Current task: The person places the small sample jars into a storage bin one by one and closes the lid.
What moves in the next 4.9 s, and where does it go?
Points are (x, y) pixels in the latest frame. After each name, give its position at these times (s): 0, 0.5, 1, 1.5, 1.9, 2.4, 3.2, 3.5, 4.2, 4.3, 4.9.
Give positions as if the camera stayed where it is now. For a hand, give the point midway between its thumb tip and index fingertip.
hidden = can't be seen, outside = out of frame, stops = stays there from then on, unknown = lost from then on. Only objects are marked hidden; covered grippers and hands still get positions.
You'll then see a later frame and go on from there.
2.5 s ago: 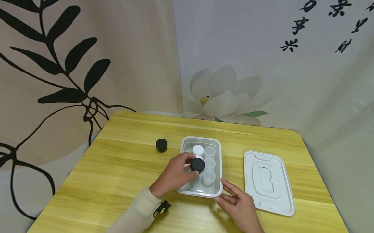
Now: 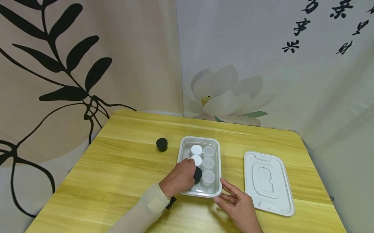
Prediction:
left hand: (188, 174) (189, 174) (193, 166) (182, 150) (167, 139) (157, 137) (159, 142) stops

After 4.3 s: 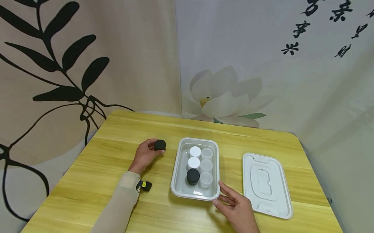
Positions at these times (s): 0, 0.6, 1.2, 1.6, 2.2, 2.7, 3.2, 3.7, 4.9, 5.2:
small black sample jar: (160, 146) (160, 143) (168, 146) (173, 150) (182, 158) (187, 168) (191, 177) (191, 181) (190, 185) (190, 187)
left hand: (158, 146) (158, 144) (167, 146) (172, 150) (181, 159) (186, 169) (189, 179) (188, 183) (185, 187) (185, 188)

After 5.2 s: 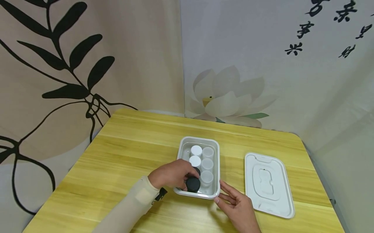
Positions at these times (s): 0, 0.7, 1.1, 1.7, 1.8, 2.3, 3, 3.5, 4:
left hand: (188, 185) (189, 184) (190, 183) (191, 178) (191, 177) (200, 170) (215, 165) (240, 180) (239, 196)
right hand: (213, 189) (212, 189) (212, 189) (211, 189) (211, 189) (212, 190) (228, 186) (251, 188) (276, 190)

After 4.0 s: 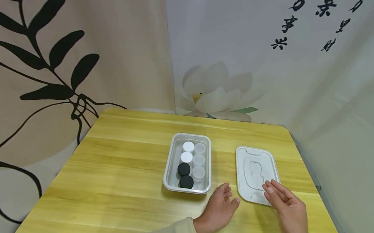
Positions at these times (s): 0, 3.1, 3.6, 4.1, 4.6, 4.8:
white storage bin lid: (257, 174) (256, 174) (258, 175) (263, 170) (263, 164) (256, 160)
left hand: (231, 189) (235, 187) (236, 187) (240, 184) (238, 181) (231, 175)

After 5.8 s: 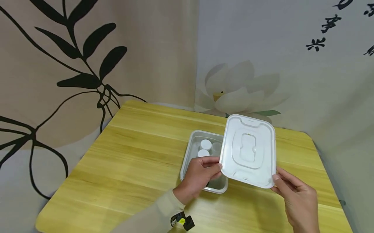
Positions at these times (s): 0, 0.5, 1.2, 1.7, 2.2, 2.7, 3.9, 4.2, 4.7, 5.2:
white storage bin lid: (248, 150) (243, 151) (232, 142) (229, 134) (228, 127) (227, 133) (219, 136) (214, 141) (210, 148) (209, 154)
left hand: (219, 163) (212, 163) (198, 158) (193, 151) (191, 140) (191, 134) (187, 132) (185, 135) (183, 143) (180, 143)
right hand: (270, 170) (266, 159) (255, 145) (250, 136) (249, 133) (249, 135) (244, 147) (239, 154) (231, 165) (231, 169)

